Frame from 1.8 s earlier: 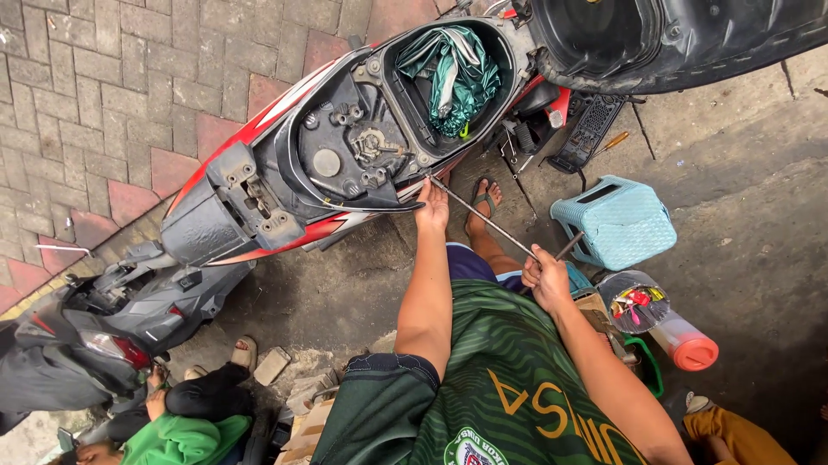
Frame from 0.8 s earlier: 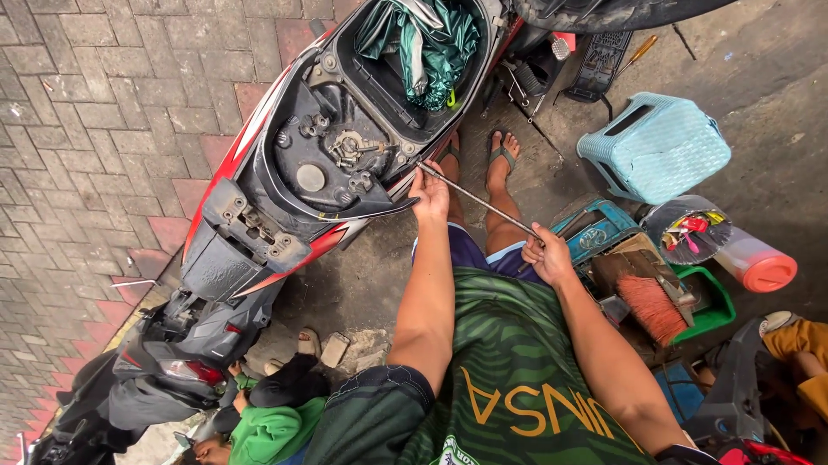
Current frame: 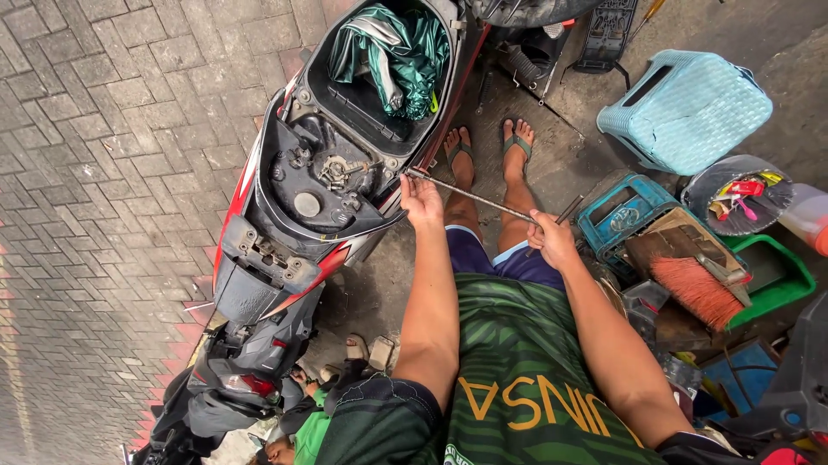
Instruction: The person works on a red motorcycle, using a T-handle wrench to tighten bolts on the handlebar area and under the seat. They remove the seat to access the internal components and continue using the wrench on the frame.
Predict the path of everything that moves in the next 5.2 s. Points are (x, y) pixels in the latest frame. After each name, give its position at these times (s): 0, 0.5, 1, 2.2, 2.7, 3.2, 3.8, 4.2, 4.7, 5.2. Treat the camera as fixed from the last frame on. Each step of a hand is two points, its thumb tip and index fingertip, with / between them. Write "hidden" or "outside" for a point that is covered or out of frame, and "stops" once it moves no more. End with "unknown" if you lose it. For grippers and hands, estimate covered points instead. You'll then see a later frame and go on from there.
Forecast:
left hand: (405, 177)/(408, 176) (410, 175)/(411, 174) (407, 179)/(406, 179) (407, 178)/(408, 177) (405, 179)/(407, 178) (406, 178)/(408, 176) (405, 178)/(406, 176) (408, 179)/(410, 176) (432, 190)/(436, 180) (433, 188)/(437, 179)
right hand: (530, 211)/(526, 234) (537, 212)/(532, 235) (536, 216)/(533, 240) (530, 220)/(525, 244) (532, 219)/(527, 242) (531, 219)/(526, 244) (516, 227)/(515, 238) (522, 233)/(519, 238) (521, 232)/(517, 246) (540, 261)/(523, 227)

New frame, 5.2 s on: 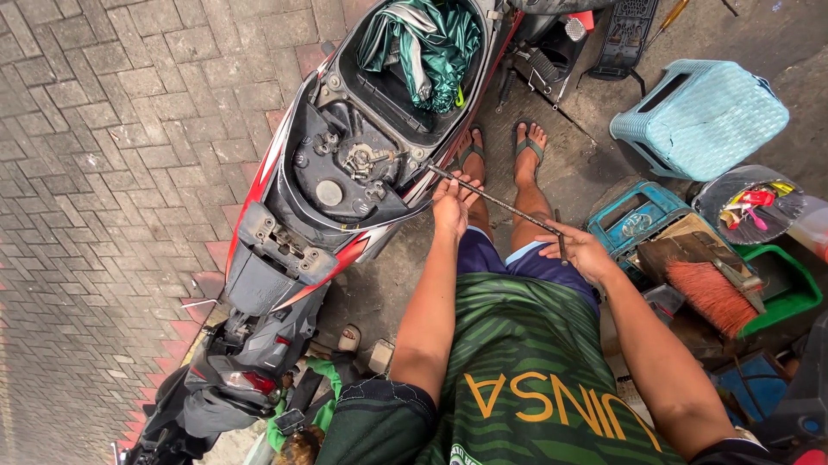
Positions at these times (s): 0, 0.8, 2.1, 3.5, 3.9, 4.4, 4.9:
metal T-handle socket wrench: (505, 205) (503, 208) (505, 200) (502, 202) (501, 215) (500, 224) (493, 222)
left hand: (454, 180)/(459, 172) (466, 184)/(470, 177) (464, 179)/(467, 172) (456, 179)/(460, 174) (455, 181)/(458, 179) (456, 180)/(458, 181) (462, 195)/(470, 195)
right hand: (563, 254)/(545, 221) (554, 221)/(561, 220) (556, 203)/(554, 211) (555, 225)/(552, 224) (559, 246)/(547, 233) (556, 254)/(544, 253) (549, 243)/(539, 250)

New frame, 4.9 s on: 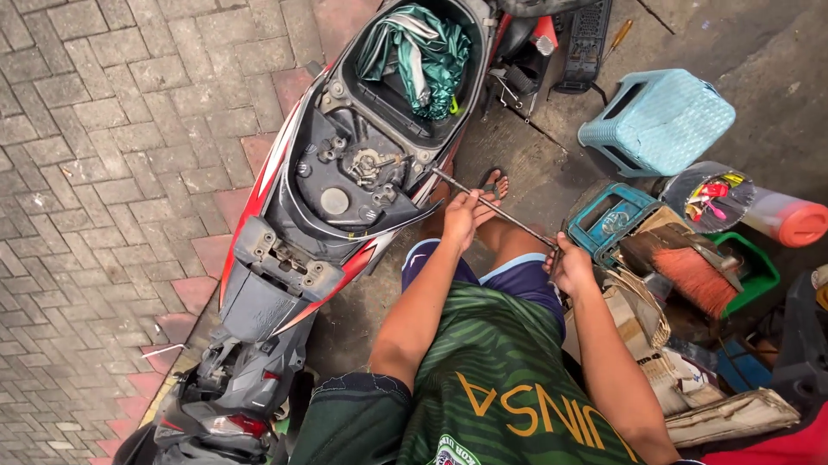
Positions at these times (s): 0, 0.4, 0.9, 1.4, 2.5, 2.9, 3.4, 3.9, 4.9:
left hand: (474, 192)/(482, 192) (479, 190)/(481, 195) (470, 181)/(483, 191) (468, 182)/(479, 192) (464, 176)/(473, 186) (464, 176)/(472, 185) (476, 182)/(486, 184) (477, 190)/(485, 190) (470, 182)/(478, 188)
right hand: (560, 233)/(551, 241) (561, 257)/(547, 248) (563, 241)/(553, 261) (557, 255)/(557, 241) (563, 232)/(555, 249) (557, 254)/(556, 235) (565, 228)/(559, 246) (556, 246)/(553, 240) (565, 238)/(551, 258)

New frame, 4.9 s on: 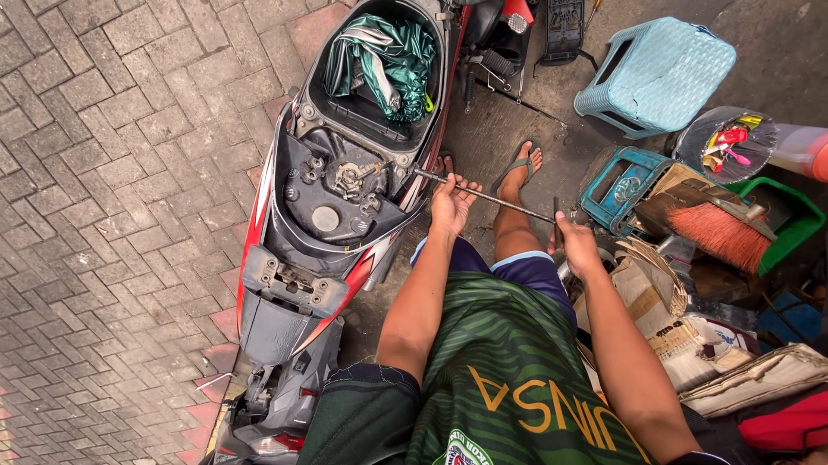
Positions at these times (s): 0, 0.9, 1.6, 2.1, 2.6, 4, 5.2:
right hand: (558, 213)/(547, 237) (562, 229)/(566, 208) (554, 225)/(562, 207) (558, 225)/(551, 211) (559, 200)/(546, 209) (543, 227)/(545, 221) (556, 213)/(557, 213)

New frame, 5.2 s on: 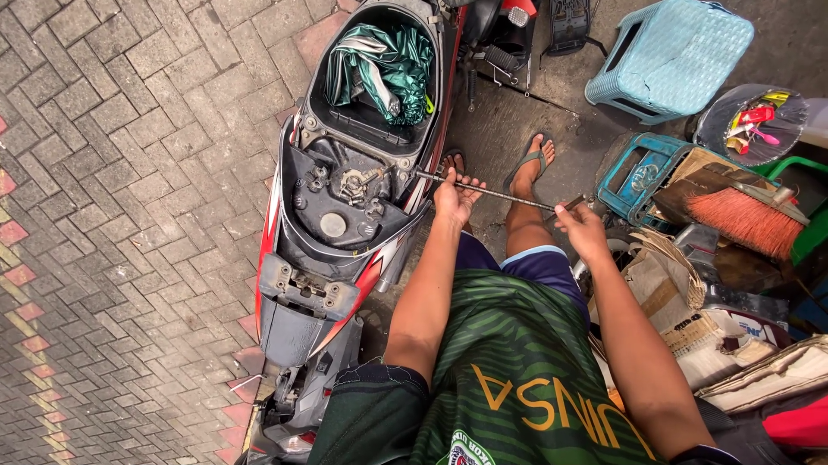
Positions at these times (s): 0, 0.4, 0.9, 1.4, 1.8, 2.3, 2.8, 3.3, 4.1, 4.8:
right hand: (560, 207)/(563, 207) (559, 219)/(553, 208) (568, 208)/(568, 196) (558, 211)/(550, 228) (555, 235)/(558, 206) (564, 209)/(559, 206) (558, 209)/(549, 229) (554, 226)/(553, 209) (557, 205)/(551, 200) (553, 202)/(544, 213)

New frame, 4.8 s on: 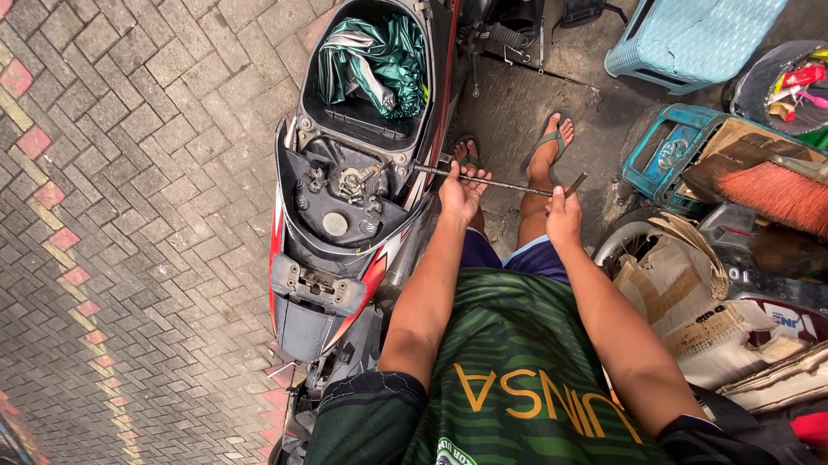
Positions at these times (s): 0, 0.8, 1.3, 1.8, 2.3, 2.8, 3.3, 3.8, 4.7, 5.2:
metal T-handle socket wrench: (499, 185) (500, 182) (502, 183) (499, 183) (546, 189) (464, 214) (602, 174) (575, 158) (651, 160) (482, 175)
left hand: (454, 162)/(465, 170) (453, 162)/(468, 164) (455, 163)/(471, 164) (460, 165)/(478, 165) (507, 164)/(527, 170) (373, 213)/(393, 203) (354, 256)/(366, 243) (365, 200)/(365, 198) (326, 116)/(325, 112) (392, 270)/(410, 268)
right hand: (560, 187)/(551, 198) (550, 174)/(541, 194) (557, 174)/(549, 192) (550, 181)/(548, 195) (602, 184)/(593, 199) (538, 217)/(517, 205) (542, 133)/(555, 172) (520, 143)/(551, 154) (597, 141)/(615, 159) (488, 142)/(525, 151)

